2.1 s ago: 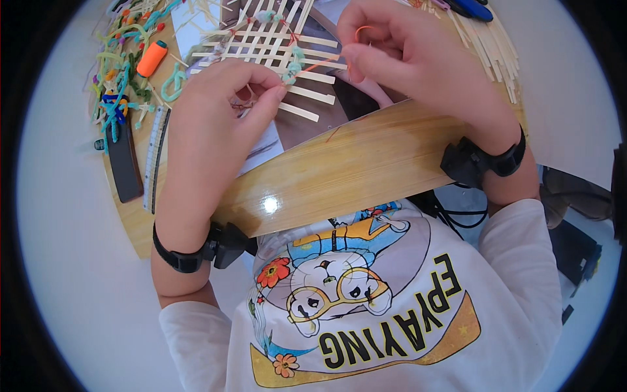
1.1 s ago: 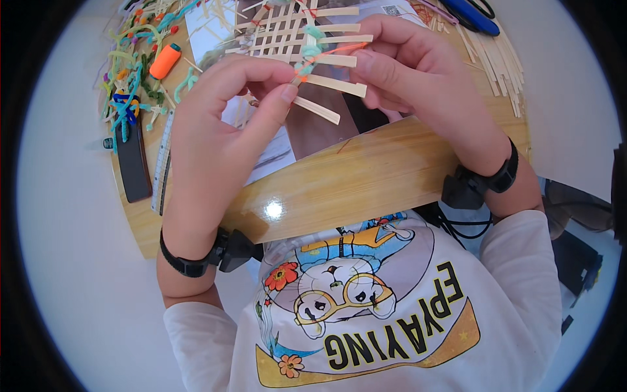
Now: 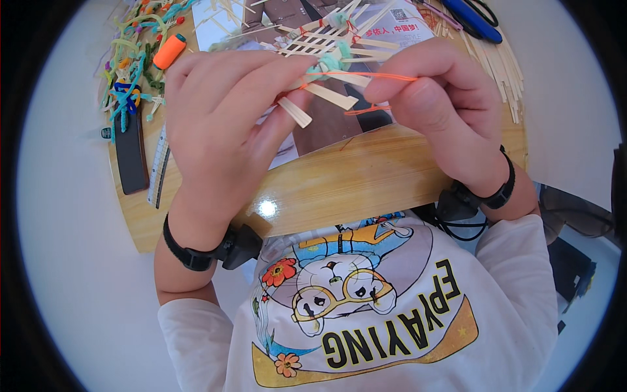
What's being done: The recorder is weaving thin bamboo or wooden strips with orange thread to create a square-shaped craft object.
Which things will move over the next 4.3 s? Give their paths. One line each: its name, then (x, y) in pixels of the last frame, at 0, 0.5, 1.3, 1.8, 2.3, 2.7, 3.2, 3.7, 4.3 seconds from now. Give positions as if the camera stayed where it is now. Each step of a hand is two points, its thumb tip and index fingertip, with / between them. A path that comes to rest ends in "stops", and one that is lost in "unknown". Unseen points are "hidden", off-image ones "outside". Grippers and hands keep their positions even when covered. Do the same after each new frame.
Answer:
woven bamboo strip lattice: (315, 47) (306, 47) (309, 44) (302, 25) (294, 20) (293, 20) (277, 20) (287, 24) (287, 23)
orange thread with needle: (377, 75) (346, 112) (323, 127) (324, 125) (313, 124) (328, 122) (353, 126) (351, 134) (350, 137)
left hand: (282, 92)/(300, 65) (277, 87)/(273, 64) (268, 83)/(271, 60) (275, 90)/(282, 62) (279, 86)/(280, 62) (285, 89)/(294, 62) (282, 89)/(291, 62) (292, 100)/(303, 78) (290, 102)/(302, 77)
right hand: (415, 90)/(376, 86) (393, 116)/(361, 117) (367, 159)/(335, 159) (359, 154)/(336, 154) (354, 156)/(323, 152) (347, 159)/(329, 150) (359, 104)/(345, 78) (358, 99)/(332, 62) (356, 109)/(331, 81)

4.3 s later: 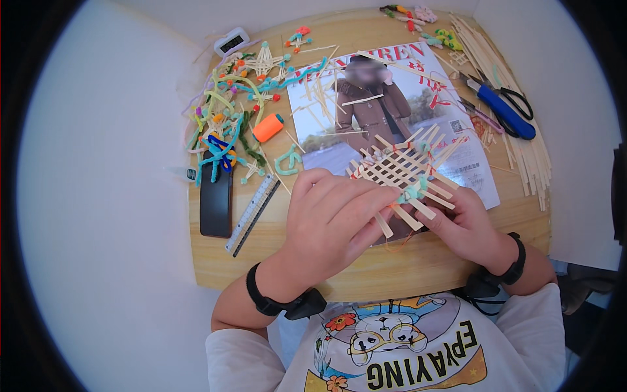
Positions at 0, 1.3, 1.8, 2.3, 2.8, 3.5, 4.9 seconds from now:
woven bamboo strip lattice: (394, 171) (392, 168) (377, 143) (377, 153) (372, 146) (373, 151) (373, 151)
orange thread with needle: (411, 235) (419, 234) (406, 225) (417, 224) (432, 219) (425, 215) (411, 221)
left hand: (375, 206)/(390, 197) (377, 209)/(390, 198) (352, 175)/(359, 159) (366, 188)/(375, 176) (374, 204)/(379, 171) (405, 222)/(402, 217) (398, 223)/(396, 217)
right hand: (418, 214)/(403, 190) (437, 192)/(426, 178) (458, 143)/(441, 146) (478, 131)/(458, 128) (462, 170)/(440, 175) (442, 186)/(424, 188) (422, 228)/(420, 223)

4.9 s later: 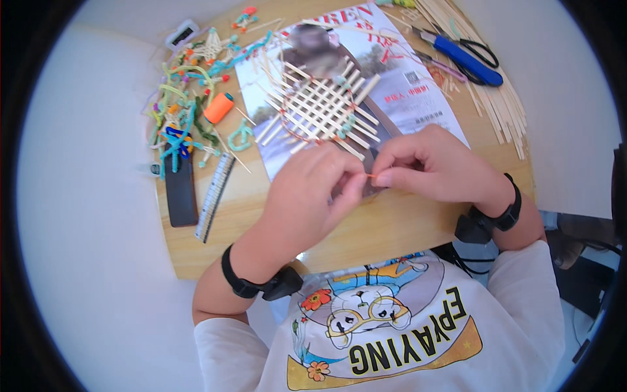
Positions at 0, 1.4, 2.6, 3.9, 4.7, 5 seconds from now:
woven bamboo strip lattice: (316, 110) (316, 110) (309, 85) (350, 124) stops
orange thread with needle: (370, 176) (371, 180) (373, 176) (354, 171) (354, 163) (354, 161)
left hand: (357, 181)/(352, 174) (356, 182)/(352, 175) (312, 132)/(307, 121) (331, 153)/(330, 135) (320, 156)/(331, 133) (326, 155)/(327, 130)
right hand: (383, 183)/(381, 179) (372, 167)/(353, 153) (426, 99)/(416, 88) (372, 179)/(360, 179) (362, 197)/(361, 194) (361, 199)/(361, 195)

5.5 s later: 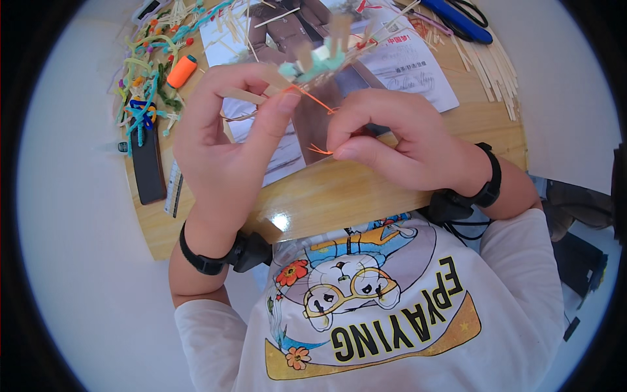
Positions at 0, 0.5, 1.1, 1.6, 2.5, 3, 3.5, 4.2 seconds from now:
woven bamboo strip lattice: (312, 67) (297, 44) (294, 34) (303, 37) (309, 39) (307, 38) (305, 40) (290, 80)
orange thread with needle: (319, 102) (321, 102) (338, 132) (343, 135) stops
left hand: (290, 102)/(273, 82) (273, 99)/(260, 78) (266, 99)/(279, 91) (302, 115)/(298, 86) (264, 68)/(265, 60) (259, 66)/(260, 55) (257, 63)/(260, 52) (223, 59)/(234, 54)
right hand: (340, 150)/(338, 145) (344, 134)/(339, 131) (364, 61)/(347, 66) (363, 47)/(350, 83) (351, 61)/(343, 79) (352, 55)/(340, 74) (352, 55)/(341, 76) (338, 93)/(349, 99)

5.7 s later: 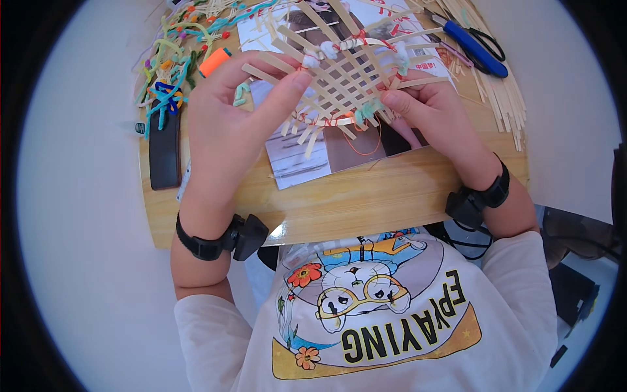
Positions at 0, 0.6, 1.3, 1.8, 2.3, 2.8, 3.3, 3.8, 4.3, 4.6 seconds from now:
woven bamboo strip lattice: (343, 82) (341, 75) (354, 51) (357, 46) (343, 56) (337, 54) (337, 64) (313, 38) (324, 77) (324, 79)
orange thread with needle: (364, 154) (365, 155) (362, 153) (362, 153) (366, 153) (364, 148) (362, 130) (418, 95) (390, 118) (389, 165)
left hand: (302, 82)/(292, 74) (299, 74)/(293, 63) (276, 54)/(273, 32) (302, 99)/(328, 84) (320, 110)/(341, 95) (316, 88)/(309, 63) (293, 66)/(281, 47) (275, 51)/(261, 32) (312, 124)/(324, 96) (384, 178)/(377, 138)
right hand: (381, 95)/(372, 100) (382, 95)/(384, 116) (394, 71)/(382, 90) (395, 67)/(380, 80) (388, 73)/(374, 92) (392, 89)/(368, 84) (398, 97)/(380, 81) (574, 85)/(558, 52) (424, 163)/(410, 150) (397, 172)/(387, 154)

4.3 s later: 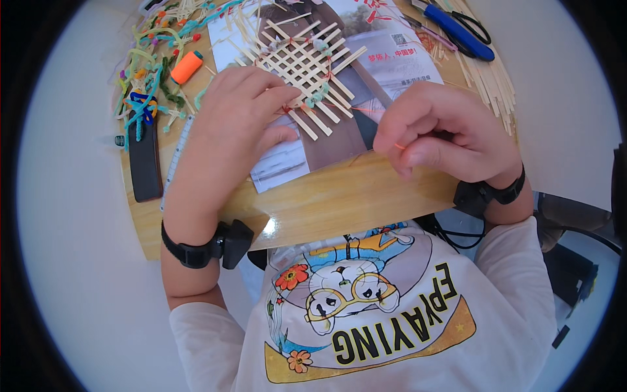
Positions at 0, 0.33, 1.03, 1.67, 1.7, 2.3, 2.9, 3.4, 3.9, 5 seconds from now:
woven bamboo strip lattice: (295, 71) (294, 73) (294, 73) (294, 73) (294, 73) (293, 71) (315, 43) (333, 40) (309, 41) (320, 81)
orange thread with needle: (364, 111) (368, 160) (369, 145) (358, 149) (358, 149) (348, 152) (370, 110) (391, 113) (367, 120) (358, 126)
left hand: (287, 122)/(296, 91) (364, 174)/(354, 132) (349, 149)/(343, 107) (345, 155)/(344, 152) (342, 155)/(341, 152) (297, 108)/(289, 95) (280, 97)/(275, 90) (281, 96)/(282, 88) (286, 95)/(282, 86) (279, 89)/(286, 78)
right hand: (405, 158)/(389, 143) (378, 167)/(365, 148) (385, 142)/(368, 129) (372, 148)/(365, 142) (370, 147)/(364, 142) (362, 151)/(361, 149) (415, 51)/(395, 31) (430, 68)/(417, 41) (401, 73)/(386, 43) (342, 83)/(350, 71)

